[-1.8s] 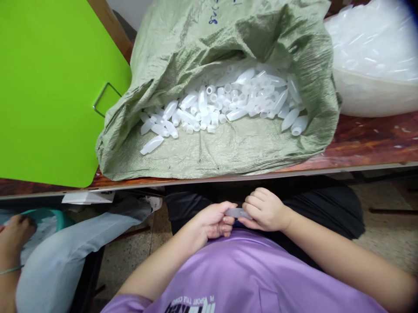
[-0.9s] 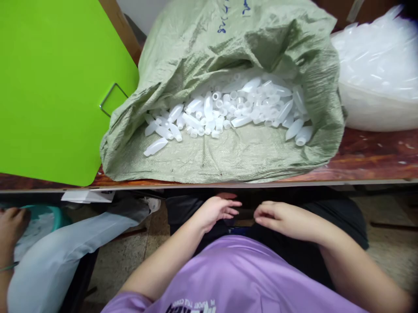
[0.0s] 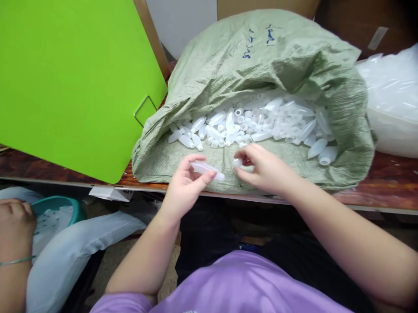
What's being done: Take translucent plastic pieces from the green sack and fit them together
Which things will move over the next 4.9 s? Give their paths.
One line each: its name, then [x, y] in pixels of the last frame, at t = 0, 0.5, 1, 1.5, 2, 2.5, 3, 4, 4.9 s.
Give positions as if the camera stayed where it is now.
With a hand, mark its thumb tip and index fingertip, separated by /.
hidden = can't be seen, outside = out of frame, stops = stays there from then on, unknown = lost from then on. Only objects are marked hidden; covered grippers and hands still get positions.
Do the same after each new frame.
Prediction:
translucent plastic bottle: [206, 170] [250, 226] [256, 222] [254, 230] [254, 230] hidden hidden hidden hidden
small translucent plastic cap: [238, 163] [263, 227] [270, 224] [268, 236] [267, 238] hidden hidden hidden hidden
small translucent plastic cap: hidden [244, 145] [244, 145] [244, 145] [244, 145] [244, 145] [241, 140] [263, 167] [263, 164]
bunch of translucent plastic bottles: hidden hidden hidden hidden hidden hidden hidden [191, 143] [194, 155]
left hand: [212, 172]/[203, 159] [259, 209]/[245, 223] [259, 212]/[250, 229] [253, 211]/[251, 227] [256, 211]/[249, 226] [249, 205]/[244, 204] [193, 149]/[192, 144] [183, 144]/[200, 136] [187, 157]/[196, 154]
right hand: [239, 170]/[237, 163] [283, 242]/[261, 235] [270, 235]/[261, 224] [269, 225]/[262, 225] [260, 237]/[270, 245] [268, 226]/[268, 227] [242, 148]/[240, 146] [260, 171]/[257, 165] [261, 169]/[258, 163]

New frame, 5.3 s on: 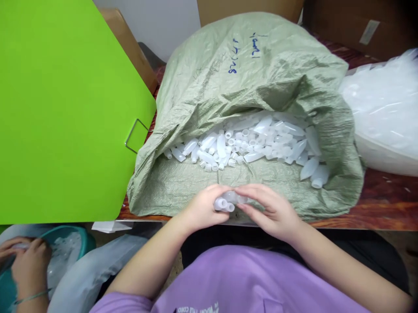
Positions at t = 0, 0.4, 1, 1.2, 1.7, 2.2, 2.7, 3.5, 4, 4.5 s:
small translucent plastic cap: [240, 198] [243, 210] [251, 203] [253, 202] [247, 196] [246, 202] [239, 198] [238, 195] [241, 198] [243, 198]
bunch of translucent plastic bottles: [225, 203] [228, 208] [235, 205] [237, 205] [232, 199] [231, 206] [227, 205] [227, 205] stops
left hand: [225, 212]/[234, 195] [229, 226]/[243, 207] [230, 219]/[245, 197] [232, 216]/[245, 193] [229, 210]/[238, 191] [231, 212]/[236, 197] [227, 213]/[230, 196] [235, 216]/[226, 200] [235, 220]/[227, 199] [239, 222]/[228, 198]
right hand: [246, 206]/[236, 192] [260, 218]/[243, 215] [252, 203]/[258, 212] [253, 205]/[249, 201] [249, 203]/[244, 192] [241, 209]/[245, 205] [233, 200]/[244, 204] [242, 220]/[235, 213] [244, 227]/[227, 223] [238, 220]/[240, 217]

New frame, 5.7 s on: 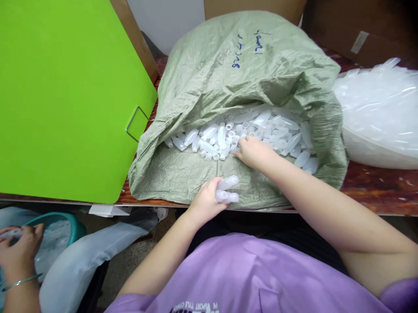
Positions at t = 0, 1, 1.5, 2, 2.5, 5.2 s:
small translucent plastic cap: [234, 180] [252, 179] [254, 178] [256, 181] [253, 180] hidden
bunch of translucent plastic bottles: [225, 190] [240, 188] [241, 187] [242, 188] [240, 188] hidden
small translucent plastic cap: [235, 150] [246, 195] [245, 195] [244, 195] hidden hidden
left hand: [227, 201]/[224, 183] [235, 193]/[236, 179] [240, 193]/[239, 180] [238, 194]/[238, 181] [238, 194]/[237, 181] [197, 158]/[192, 156]
right hand: [238, 152]/[240, 147] [249, 201]/[240, 195] [243, 196]/[245, 190] [244, 201]/[242, 194] [243, 202]/[243, 192] [252, 192]/[248, 182]

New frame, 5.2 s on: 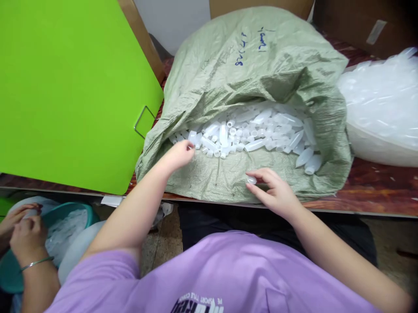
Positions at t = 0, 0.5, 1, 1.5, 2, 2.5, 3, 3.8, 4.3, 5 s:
small translucent plastic cap: [251, 180] [249, 183] [248, 185] [248, 185] [246, 185] [253, 181] [245, 181] [228, 170] [244, 205] [252, 194]
bunch of translucent plastic bottles: hidden hidden [192, 138] [183, 147] [177, 158] [174, 164] [172, 171] [194, 178] [224, 202] [231, 192]
left hand: [198, 155]/[194, 153] [203, 135]/[188, 131] [199, 144]/[188, 130] [185, 157]/[186, 142] [178, 165]/[177, 159] [176, 172]/[175, 165] [175, 177]/[171, 168] [199, 189]/[198, 177] [223, 225]/[231, 213] [238, 221]/[239, 209]
right hand: [250, 187]/[247, 178] [248, 188]/[244, 181] [247, 190]/[243, 183] [248, 190]/[243, 183] [246, 190]/[242, 184] [250, 186]/[250, 180] [244, 186]/[243, 180] [230, 178]/[224, 168] [263, 210]/[245, 213] [254, 201]/[247, 194]

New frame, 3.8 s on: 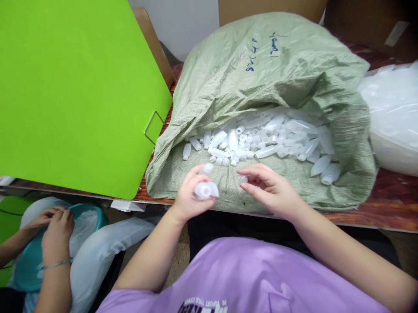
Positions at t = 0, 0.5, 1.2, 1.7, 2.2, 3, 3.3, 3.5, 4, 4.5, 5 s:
small translucent plastic cap: [242, 179] [262, 218] [267, 204] [257, 207] hidden hidden hidden hidden hidden hidden hidden
bunch of translucent plastic bottles: [206, 186] [239, 212] [245, 202] [241, 203] [235, 211] [222, 176] [228, 178] [232, 184] stops
small translucent plastic cap: hidden hidden hidden hidden hidden [239, 149] [239, 182] [247, 188] [254, 191] [252, 192] [250, 191]
left hand: [211, 197]/[210, 184] [239, 238]/[246, 225] [255, 234]/[254, 221] [248, 231]/[250, 218] [242, 240]/[246, 227] [220, 188]/[222, 179] [229, 191]/[232, 181] [231, 197]/[235, 191] stops
right hand: [244, 188]/[238, 177] [283, 225]/[263, 227] [270, 213]/[261, 204] [258, 202]/[254, 208] [251, 204]/[257, 220] [239, 154]/[238, 149] [241, 186]/[233, 176] [253, 197]/[239, 189] [251, 190]/[255, 193] [249, 194]/[249, 195] [244, 195]/[243, 191]

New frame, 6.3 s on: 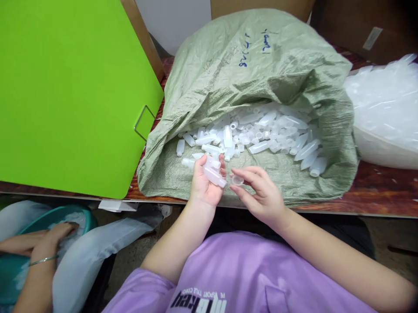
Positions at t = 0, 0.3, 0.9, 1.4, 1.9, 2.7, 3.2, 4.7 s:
bunch of translucent plastic bottles: [210, 171] [209, 169] [215, 169] [212, 168] [208, 167] [202, 170] [203, 172] [204, 179]
small translucent plastic cap: [237, 180] [228, 183] [230, 183] [230, 181] [224, 179] [217, 182] [218, 188] [214, 204]
left hand: [207, 156]/[213, 154] [205, 153]/[209, 153] [212, 155]/[219, 155] [208, 154]/[213, 154] [202, 153]/[206, 155] [197, 156]/[199, 158] [198, 158]/[201, 160] [201, 164]/[212, 163]
right hand: [234, 189]/[229, 171] [226, 188]/[225, 177] [236, 195]/[227, 192] [231, 181]/[230, 183] [225, 181]/[226, 182] [216, 183]/[217, 185] [213, 190]/[221, 188] [218, 167]/[207, 157]

